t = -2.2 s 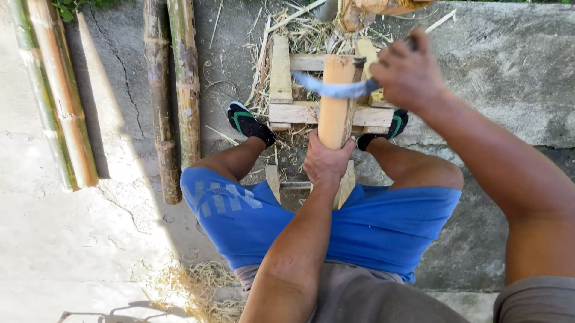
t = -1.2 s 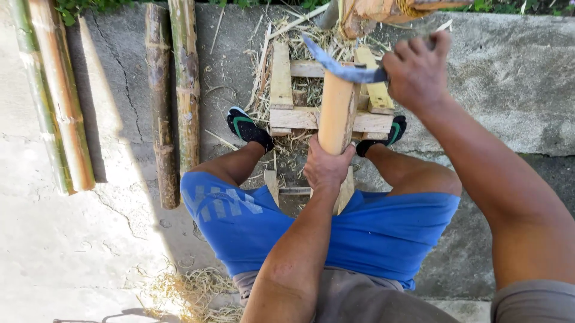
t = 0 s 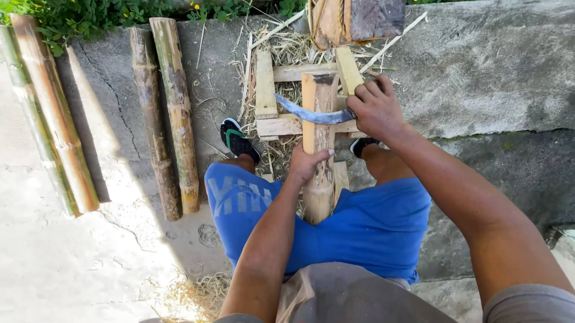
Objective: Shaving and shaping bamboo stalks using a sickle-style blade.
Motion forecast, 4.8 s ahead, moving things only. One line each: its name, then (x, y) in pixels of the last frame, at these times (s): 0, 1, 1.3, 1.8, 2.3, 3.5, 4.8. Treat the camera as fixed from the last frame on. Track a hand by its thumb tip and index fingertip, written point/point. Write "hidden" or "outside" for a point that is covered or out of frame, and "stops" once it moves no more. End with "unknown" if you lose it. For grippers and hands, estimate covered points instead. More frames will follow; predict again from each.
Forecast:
curved sickle: (327, 118) (336, 101) (335, 95) (337, 82) (327, 118) (339, 71) (325, 103)
pale shaved bamboo section: (319, 145) (324, 135) (322, 135) (320, 128) (321, 135) (320, 133) (321, 129)
left hand: (332, 150)/(323, 139) (343, 144)/(308, 137) (342, 143)/(307, 136) (341, 144)/(306, 137) (339, 143)/(307, 136) (338, 146)/(304, 138) (340, 143)/(303, 134)
right hand: (359, 107)/(355, 102) (370, 89)/(366, 87) (367, 84)/(366, 84) (366, 74)/(366, 76) (363, 81)/(365, 82) (366, 73)/(367, 74) (361, 76)/(362, 80)

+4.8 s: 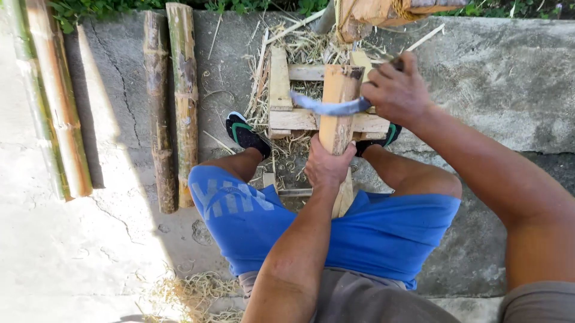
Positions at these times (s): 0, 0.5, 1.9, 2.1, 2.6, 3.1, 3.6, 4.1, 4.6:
curved sickle: (341, 109) (343, 102) (370, 69) (355, 95) (353, 103) (359, 78) (353, 121) (346, 195) (358, 82)
pale shaved bamboo section: (336, 134) (334, 136) (335, 139) (334, 138) (340, 153) stops
left hand: (354, 149)/(316, 137) (352, 151)/(317, 139) (353, 150)/(318, 138) (352, 149)/(318, 139) (319, 102)/(311, 81) (330, 74)/(326, 71) (325, 117)/(322, 116) (317, 194)/(316, 193) (320, 78)/(322, 77)
right hand: (379, 85)/(381, 89) (380, 83)/(380, 86) (401, 80)/(406, 86) (388, 95)/(388, 91) (372, 116)/(379, 114) (377, 87)/(381, 95) (366, 128)/(374, 134) (357, 199)/(362, 198) (374, 89)/(379, 96)

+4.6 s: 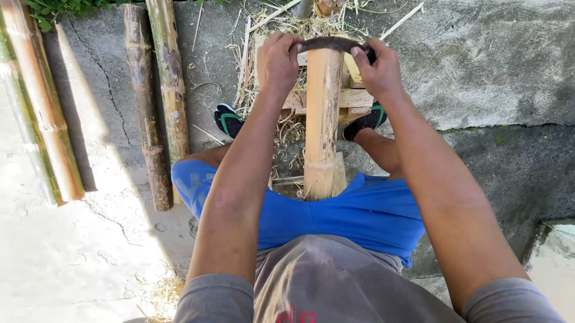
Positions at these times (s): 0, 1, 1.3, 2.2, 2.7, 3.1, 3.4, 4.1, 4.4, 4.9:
curved sickle: (338, 43) (329, 149) (331, 163) (337, 53) (334, 128) (333, 147) (336, 62) (331, 80) (328, 118) (325, 162)
left hand: (299, 43)/(301, 42) (297, 150)/(298, 148) (299, 167)/(301, 165) (304, 46)/(301, 51) (305, 129)/(302, 131) (301, 151)/(301, 152) (306, 63)/(302, 66) (299, 81)/(296, 83) (299, 121)/(297, 120) (296, 166)/(295, 166)
right hand: (354, 49)/(360, 58) (342, 155)/(348, 153) (345, 170)/(350, 167) (352, 59)/(354, 65) (348, 133)/(351, 134) (346, 151)/(349, 148) (354, 69)/(358, 72) (346, 86)/(352, 87) (343, 122)/(349, 123) (338, 166)/(342, 165)

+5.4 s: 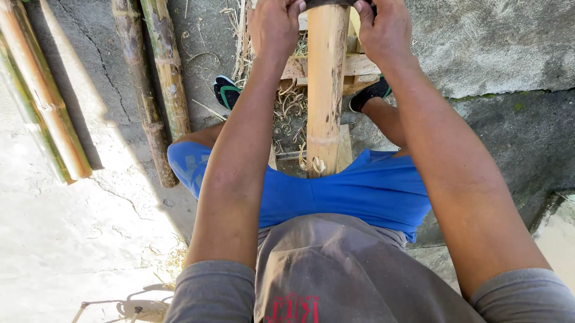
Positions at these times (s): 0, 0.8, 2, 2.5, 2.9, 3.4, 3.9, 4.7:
curved sickle: (340, 2) (335, 145) (347, 79) (337, 147) (350, 23) (352, 13) (347, 103) (340, 56)
left hand: (300, 2)/(296, 4) (305, 147)/(301, 146) (311, 80)/(308, 81) (307, 156)/(305, 154) (312, 20)/(309, 24) (317, 3)/(310, 7) (314, 105)/(310, 108) (301, 73)/(293, 61)
right hand: (361, 4)/outside (347, 148)/(350, 147) (359, 84)/(365, 84) (348, 150)/(352, 147) (366, 30)/(369, 35) (364, 25)/(365, 31) (358, 108)/(363, 108) (358, 64)/(362, 65)

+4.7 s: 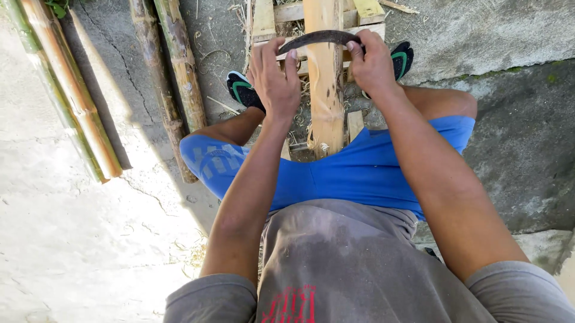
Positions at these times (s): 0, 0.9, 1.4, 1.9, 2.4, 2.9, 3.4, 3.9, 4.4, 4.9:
curved sickle: (332, 36) (349, 78) (362, 72) (363, 71) (362, 65) (397, 16) outside outside outside (331, 108)
pale shaved bamboo section: (325, 70) (325, 70) (325, 70) (325, 70) (325, 70) (324, 56) (320, 72) (322, 60) stops
left hand: (291, 52)/(282, 41) (338, 130)/(328, 133) (339, 152)/(307, 140) outside outside (345, 105)/(303, 88) (332, 118)/(314, 97) (304, 18)/outside outside (299, 111)/(300, 109)
right hand: (351, 42)/(356, 43) (369, 97)/(367, 105) (381, 97)/(375, 103) (380, 99)/(375, 106) (376, 92)/(370, 100) (401, 52)/(391, 58) outside outside outside (346, 113)/(350, 113)

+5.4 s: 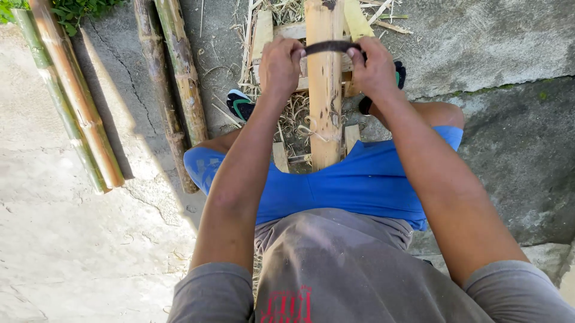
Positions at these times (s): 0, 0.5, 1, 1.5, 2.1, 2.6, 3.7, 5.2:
curved sickle: (336, 46) (324, 23) (331, 104) (334, 110) (334, 75) (334, 43) hidden hidden
left hand: (302, 51)/(300, 53) (289, 24)/(289, 28) (301, 106)/(300, 107) (303, 116)/(302, 116) (287, 3)/(283, 12) (302, 44)/(297, 48) (290, 5)/(285, 12) (290, 15)/(286, 20)
right hand: (352, 49)/(358, 50) (343, 30)/(348, 26) (347, 108)/(351, 108) (349, 112)/(352, 110) (348, 7)/(352, 8) (348, 46)/(355, 48) (356, 12)/(359, 13) (354, 18)/(358, 19)

